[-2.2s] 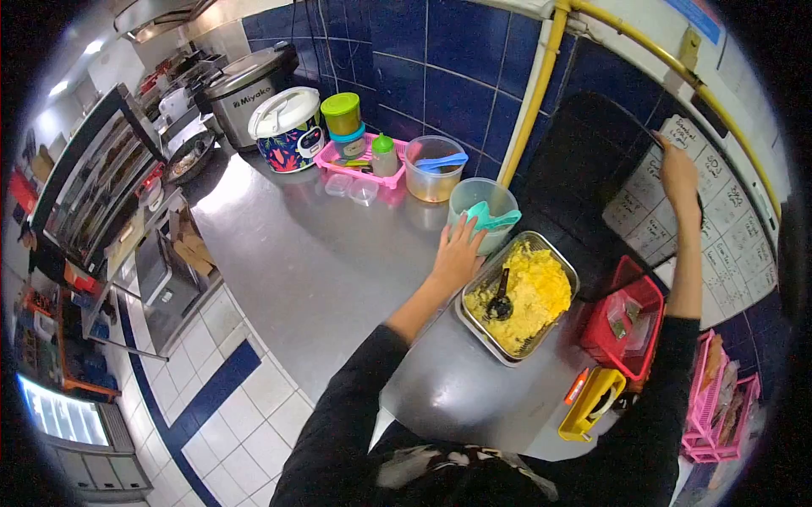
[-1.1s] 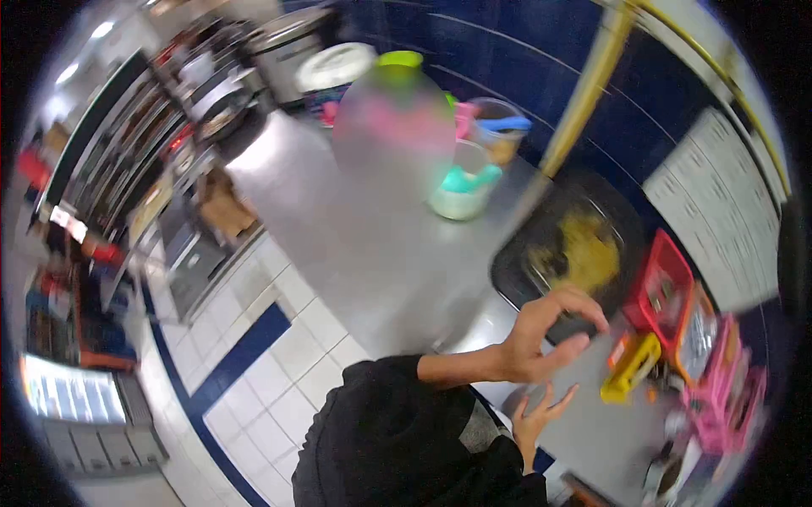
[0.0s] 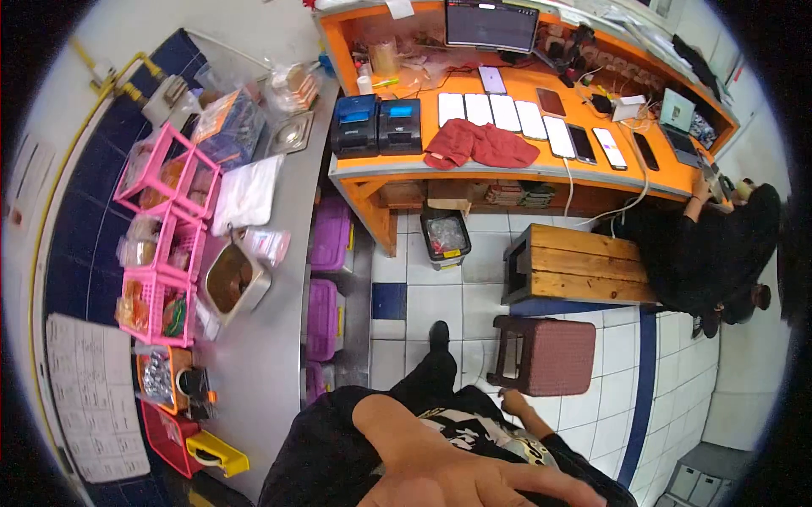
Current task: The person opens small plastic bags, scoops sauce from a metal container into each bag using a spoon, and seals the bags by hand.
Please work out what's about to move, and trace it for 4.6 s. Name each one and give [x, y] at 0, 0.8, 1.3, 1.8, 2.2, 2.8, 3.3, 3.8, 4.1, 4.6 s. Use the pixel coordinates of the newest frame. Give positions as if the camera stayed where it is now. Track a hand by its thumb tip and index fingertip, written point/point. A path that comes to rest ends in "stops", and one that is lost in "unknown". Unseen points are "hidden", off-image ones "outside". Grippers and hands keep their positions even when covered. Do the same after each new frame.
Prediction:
left hand: outside [453, 255]/[455, 250] [362, 296]/[359, 292] [342, 291]/[346, 290] [300, 372]/[291, 361] [295, 382]/[285, 372] [369, 334]/[371, 337] [372, 339]/[379, 342] [363, 339]/[368, 342] [334, 327]/[333, 328]
right hand: [500, 399]/[497, 391] [496, 347]/[498, 343] [433, 334]/[435, 330] [396, 302]/[397, 304] [329, 217]/[325, 229] [312, 197]/[302, 209] [293, 239]/[288, 237] [284, 244]/[283, 242] [283, 246]/[286, 241] [295, 224]/[287, 220]

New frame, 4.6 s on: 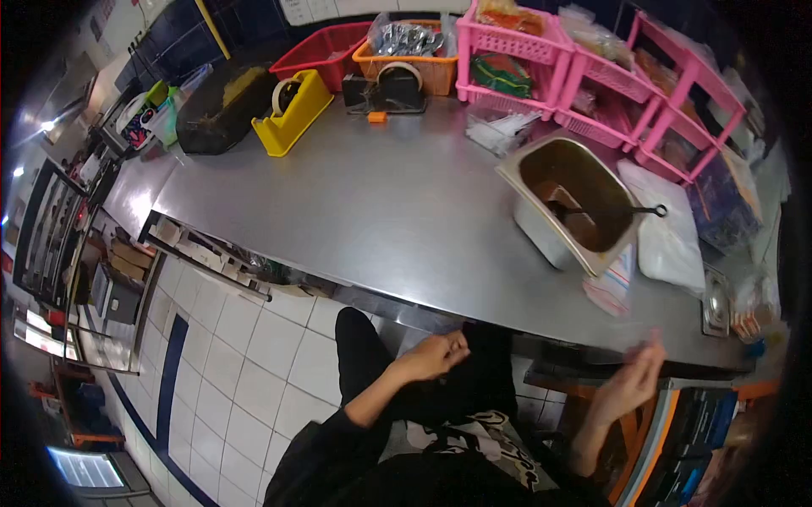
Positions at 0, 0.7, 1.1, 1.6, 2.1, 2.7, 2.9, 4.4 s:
black long-handled spoon: [605, 210] [605, 210] [605, 210] [605, 210] [605, 210] [605, 210] [605, 210] [636, 236]
small clear zip bag: [631, 340] [571, 401] [600, 365] [605, 385] [556, 338] [565, 333] [516, 307] [505, 185]
left hand: [464, 352]/[462, 347] [578, 423]/[579, 417] [596, 369]/[598, 364] [600, 383]/[613, 378] [558, 357]/[561, 341] [530, 348]/[574, 321] [523, 348]/[563, 329] [525, 178]/[510, 153]
right hand: [645, 349]/[651, 329] [568, 420]/[575, 417] [604, 376]/[614, 365] [600, 392]/[611, 390] [556, 363]/[570, 355] [540, 339]/[544, 331] [523, 345]/[530, 342] [698, 249]/[685, 242]

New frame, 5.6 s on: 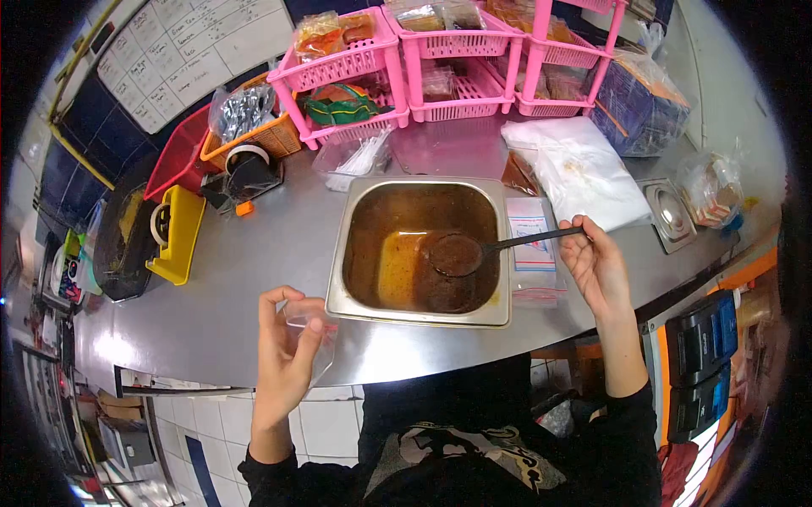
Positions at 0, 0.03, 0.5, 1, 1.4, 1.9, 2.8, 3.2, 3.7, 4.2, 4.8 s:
black long-handled spoon: [507, 243] [509, 243] [518, 229] [528, 203] [548, 120] [546, 94] [515, 124] [516, 142] [517, 148] [518, 165] [507, 130]
small clear zip bag: [311, 342] [309, 345] [234, 325] [293, 253] [368, 221] [387, 211] [407, 218] [403, 219] [405, 218] [398, 212] [391, 207]
left hand: [320, 317]/[302, 297] [316, 321]/[299, 300] [258, 335]/[227, 322] [323, 273]/[280, 268] [381, 230]/[351, 207] [403, 220]/[347, 136] [420, 223]/[327, 124] [418, 221]/[322, 127] [417, 215]/[325, 126] [410, 215]/[312, 122] [405, 215]/[303, 123]
right hand: [590, 217]/[578, 218] [590, 217]/[578, 218] [598, 213]/[579, 217] [616, 200]/[596, 200] [662, 140]/[640, 132] [669, 117]/[645, 107] [660, 118]/[624, 105] [695, 151]/[647, 135] [715, 185]/[657, 158] [708, 306]/[667, 242] [612, 136]/[583, 132]

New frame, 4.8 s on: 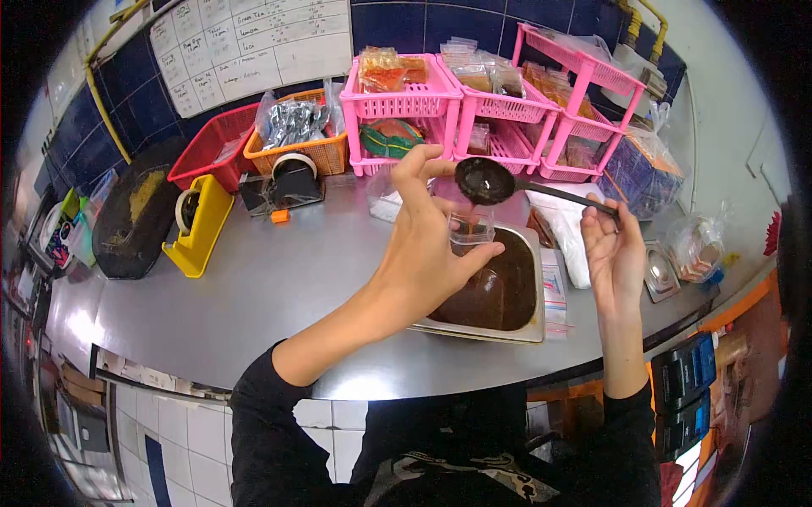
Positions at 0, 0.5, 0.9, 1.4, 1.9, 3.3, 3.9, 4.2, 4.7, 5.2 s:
black long-handled spoon: [535, 189] [562, 185] [528, 272] stops
small clear zip bag: [471, 236] [468, 232] [461, 239] [496, 243] [508, 259] [533, 218] stops
small clear zip bag: hidden hidden hidden hidden hidden hidden [558, 332] [558, 395] [528, 384] [514, 373]
left hand: [494, 242]/[441, 151] [492, 244]/[438, 145] [499, 242]/[431, 132] [501, 227]/[441, 141] [513, 240]/[468, 169] [543, 359]/[547, 347] [540, 359]/[544, 329] [554, 401]/[559, 362] [526, 387]/[526, 372] [497, 380]/[492, 373]
right hand: [629, 203]/[610, 199] [624, 216]/[612, 213] [579, 256]/[603, 237] [550, 235]/[540, 234] [547, 245]/[544, 245] [587, 256]/[597, 235] [574, 350]/[578, 341] [574, 391]/[575, 384] [542, 371]/[542, 369] [610, 374]/[601, 381]

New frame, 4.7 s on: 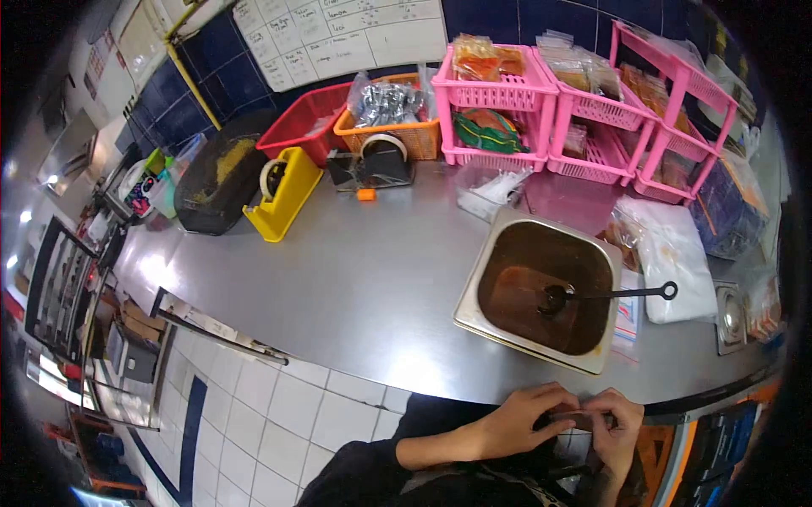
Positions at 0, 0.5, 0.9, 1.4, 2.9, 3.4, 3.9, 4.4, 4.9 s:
black long-handled spoon: [605, 295] [605, 295] [605, 295] [605, 295] [605, 295] [602, 293] [551, 282] [567, 342] [573, 350]
small clear zip bag: [574, 416] [562, 400] [560, 420] [578, 419] [575, 420] [440, 370] [444, 341] [454, 351] [448, 365]
small clear zip bag: hidden [619, 436] hidden hidden hidden [644, 365] [641, 373] [639, 381] [636, 389]
left hand: [570, 419]/[575, 402] [544, 404]/[541, 395] [546, 427]/[544, 417] [550, 422]/[556, 419] [587, 453]/[616, 434] [443, 337]/[449, 320] [460, 288]/[471, 288] [483, 307]/[481, 307] [477, 320]/[473, 316]
right hand: [592, 405]/[592, 403] [654, 428]/[643, 433] [556, 420]/[555, 420] [579, 414]/[582, 405] [577, 454]/[584, 425] [649, 286]/[638, 277] [610, 309]/[577, 303] [637, 363]/[604, 365] [632, 370]/[620, 368]

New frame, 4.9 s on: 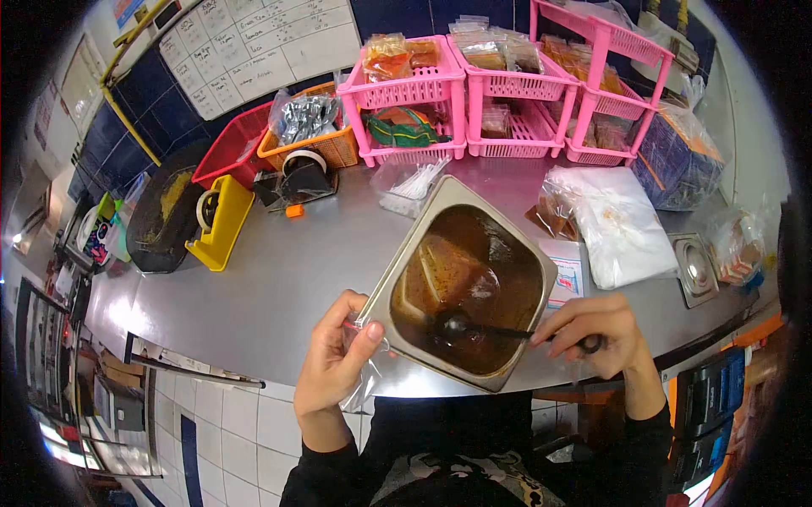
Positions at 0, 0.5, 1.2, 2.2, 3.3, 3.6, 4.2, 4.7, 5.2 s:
metal sauce pan: [461, 284] [458, 286] [466, 291] [474, 289] [432, 294] stops
black long-handled spoon: [510, 333] [513, 322] [512, 312] [528, 311] [526, 294] [522, 289] [539, 236] [547, 155] [535, 143]
small clear zip bag: [362, 368] [362, 375] [369, 383] [386, 392] [362, 396] [303, 409] [282, 329] [375, 285] [384, 275]
small clear zip bag: [579, 368] [589, 359] [587, 343] [586, 373] [603, 356] [601, 352] [609, 331] [658, 290] [663, 289]
left hand: [381, 321]/[380, 318] [380, 329]/[376, 327] [385, 344]/[376, 343] [397, 342]/[386, 346] [348, 345]/[357, 340] [273, 377]/[294, 379] [302, 356]/[268, 331] [391, 273]/[360, 275] [422, 275]/[368, 217]
right hand: [572, 347]/[553, 349] [559, 320]/[558, 319] [574, 306]/[558, 308] [578, 332]/[566, 329] [607, 284]/[589, 284] [606, 278]/[589, 279] [630, 244]/[612, 239] [664, 190]/[638, 174] [669, 177]/[640, 164]

